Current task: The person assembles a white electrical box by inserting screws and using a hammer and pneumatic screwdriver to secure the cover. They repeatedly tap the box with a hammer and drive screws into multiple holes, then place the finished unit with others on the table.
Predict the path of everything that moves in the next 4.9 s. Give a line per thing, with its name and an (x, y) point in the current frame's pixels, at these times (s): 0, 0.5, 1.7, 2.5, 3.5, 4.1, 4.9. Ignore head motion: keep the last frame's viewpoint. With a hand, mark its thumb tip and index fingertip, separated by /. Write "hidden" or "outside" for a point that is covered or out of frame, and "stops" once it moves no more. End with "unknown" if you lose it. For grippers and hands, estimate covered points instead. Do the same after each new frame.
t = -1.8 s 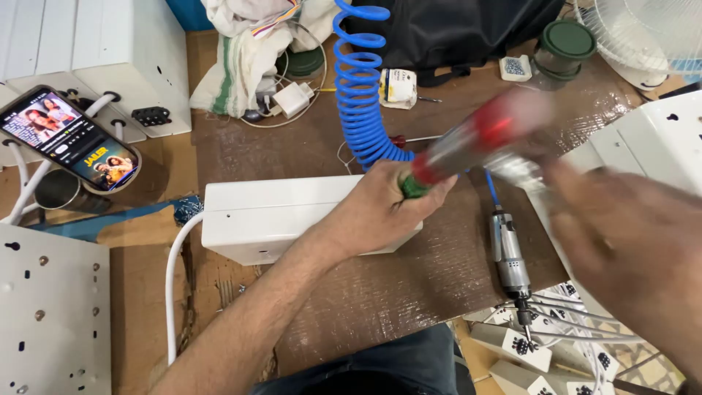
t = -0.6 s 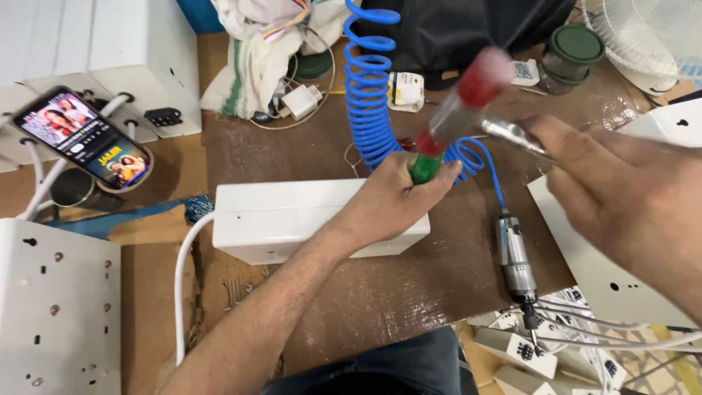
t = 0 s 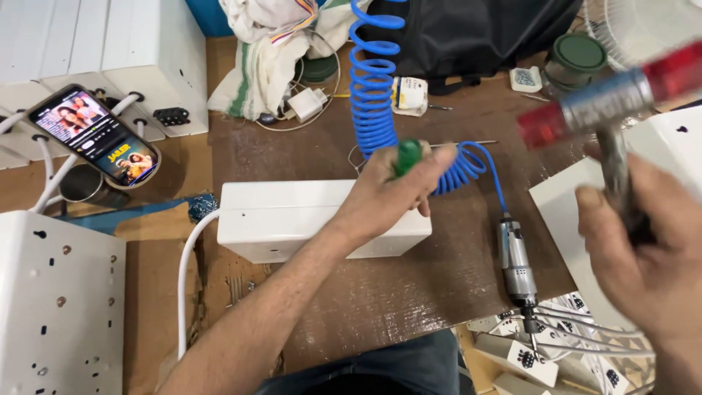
white metal electrical box: (321, 218) (321, 218) (314, 212) (316, 210) (326, 203) (318, 205) (325, 204)
red-tipped hammer with black grip: (618, 181) (562, 249) hidden (458, 264) stops
small green-handled screwdriver: (407, 159) (222, 142) (368, 270) stops
left hand: (445, 154)/(424, 188) (221, 102)/(255, 159) (391, 236)/(369, 158) (387, 248)/(373, 170) (401, 234)/(374, 178) (396, 233)/(371, 174) (402, 233)/(378, 172)
right hand: (584, 200)/(595, 154) (539, 260)/(551, 234) (451, 174)/(415, 161) (455, 169)/(420, 174) (278, 317)/(273, 304) (294, 311)/(290, 300) (293, 297)/(281, 276)

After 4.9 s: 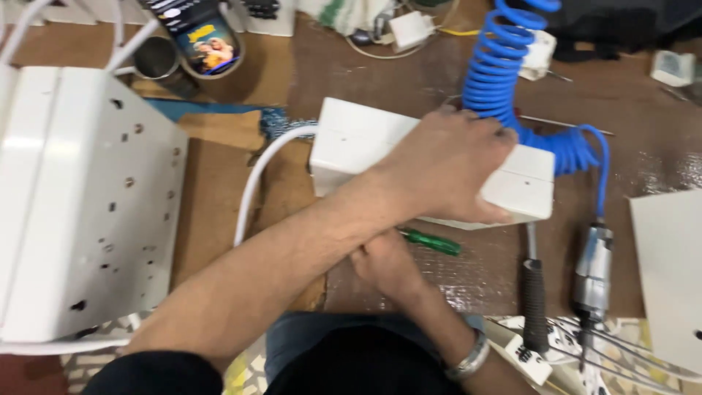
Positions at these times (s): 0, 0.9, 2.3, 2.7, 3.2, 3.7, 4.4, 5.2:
white metal electrical box: (431, 165) (423, 162) (416, 164) stops
left hand: (505, 221)/(498, 145) (501, 217)/(496, 139) (493, 223)/(486, 155) (491, 220)/(484, 152) (490, 219)/(487, 147) (490, 218)/(484, 149) (492, 219)/(484, 150) (488, 219)/(480, 155)
right hand: (346, 246)/(339, 222) (342, 252)/(335, 233) (534, 188)/(542, 177) (540, 190)/(542, 180) (538, 188)/(536, 176) (535, 188)/(535, 172) (536, 191)/(534, 177) (530, 190)/(537, 177)

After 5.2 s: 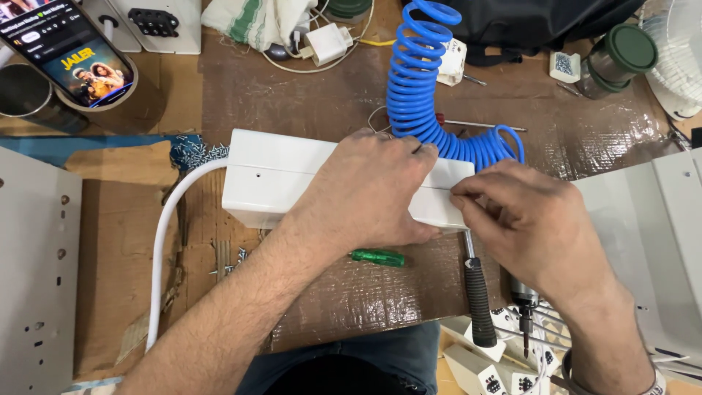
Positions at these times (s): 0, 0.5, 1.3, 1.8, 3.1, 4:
silver pneumatic screwdriver with blue coiled hose: (524, 292) (524, 292) (524, 292) (521, 263) outside (636, 140)
left hand: (427, 235)/(411, 172) (428, 236)/(413, 170) (436, 235)/(440, 165) (435, 240)/(425, 161) (437, 217)/(437, 189) (441, 198)/(441, 185)
right hand: (461, 203)/(465, 190) (460, 209)/(465, 185) (465, 202)/(477, 192) (503, 270)/(535, 256) (611, 115)/(675, 76) (509, 145)/(567, 91)

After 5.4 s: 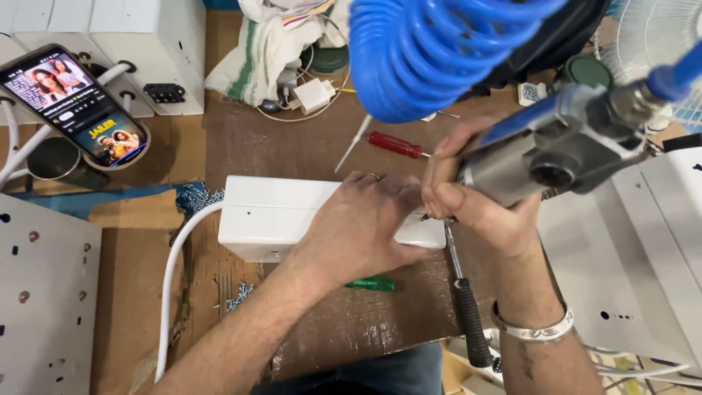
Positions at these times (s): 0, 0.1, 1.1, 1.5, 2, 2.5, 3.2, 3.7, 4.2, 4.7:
white metal electrical box: (331, 219) (330, 217) (332, 219) (332, 219) (334, 220) (333, 222) (340, 223) (297, 248) (310, 236) (310, 236)
silver pneumatic screwdriver with blue coiled hose: (532, 156) (547, 158) (556, 153) (541, 157) (545, 154) (536, 149) (548, 148) (580, 198) (470, 186) (459, 192)
left hand: (427, 253)/(418, 199) (423, 258)/(416, 210) (427, 230)/(420, 216) (429, 230)/(425, 211) (424, 254)/(425, 208) (426, 257)/(427, 209) (430, 255)/(421, 199) (343, 261)/(335, 221) (220, 308)/(223, 290) (214, 302)/(213, 304)
right hand: (445, 193)/(451, 149) (452, 187)/(463, 148) (461, 177)/(474, 148) (445, 184)/(465, 150) (451, 183)/(470, 153) (447, 178)/(455, 148) (459, 172)/(467, 141) (563, 175)/(557, 162) (484, 150)/(471, 150) (471, 157)/(458, 162)

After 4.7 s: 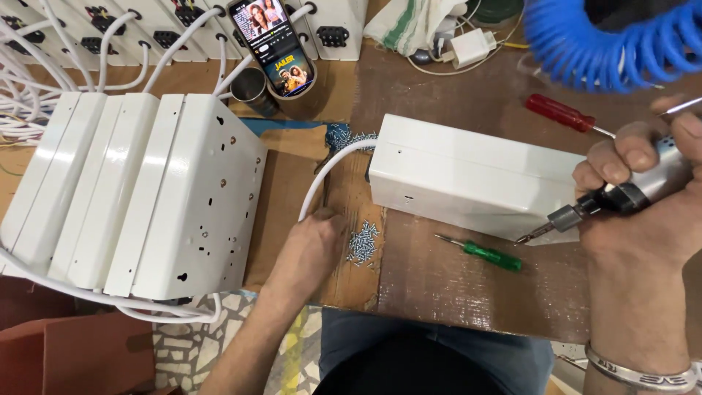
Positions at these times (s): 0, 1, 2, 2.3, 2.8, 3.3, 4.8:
silver pneumatic screwdriver with blue coiled hose: (647, 179) outside (661, 174) (568, 9) outside outside (487, 17)
small silver screw: hidden (436, 255) (433, 247) (422, 154) (421, 144) (415, 151) (408, 152)
left hand: (341, 232)/(340, 234) (423, 263)/(417, 238) (425, 254)/(414, 213) (415, 164)/(383, 96) (413, 146)/(386, 89) (424, 160)/(396, 105) (420, 157)/(382, 113)
right hand: (683, 137)/(658, 141) (660, 153)/(631, 125) (603, 173)/(584, 146) (469, 33)/outside (443, 9)/outside (423, 36)/outside (394, 83)/(410, 36)

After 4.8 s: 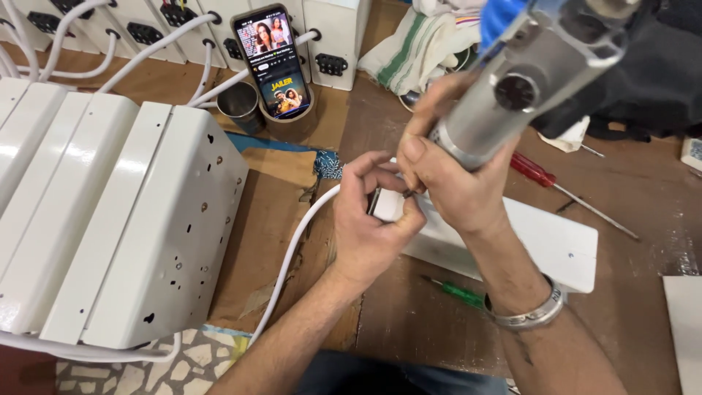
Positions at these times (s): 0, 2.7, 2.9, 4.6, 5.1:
white metal electrical box: (488, 236) (480, 231) (482, 232) (464, 235) (465, 229)
silver pneumatic screwdriver with blue coiled hose: (505, 93) (623, 339) stops
small silver screw: (406, 195) hidden hidden (386, 197) (386, 197)
left hand: (416, 201)/(384, 155) (407, 202)/(398, 193) (409, 202)/(401, 195) (404, 214)/(378, 165) (401, 213)/(375, 163)

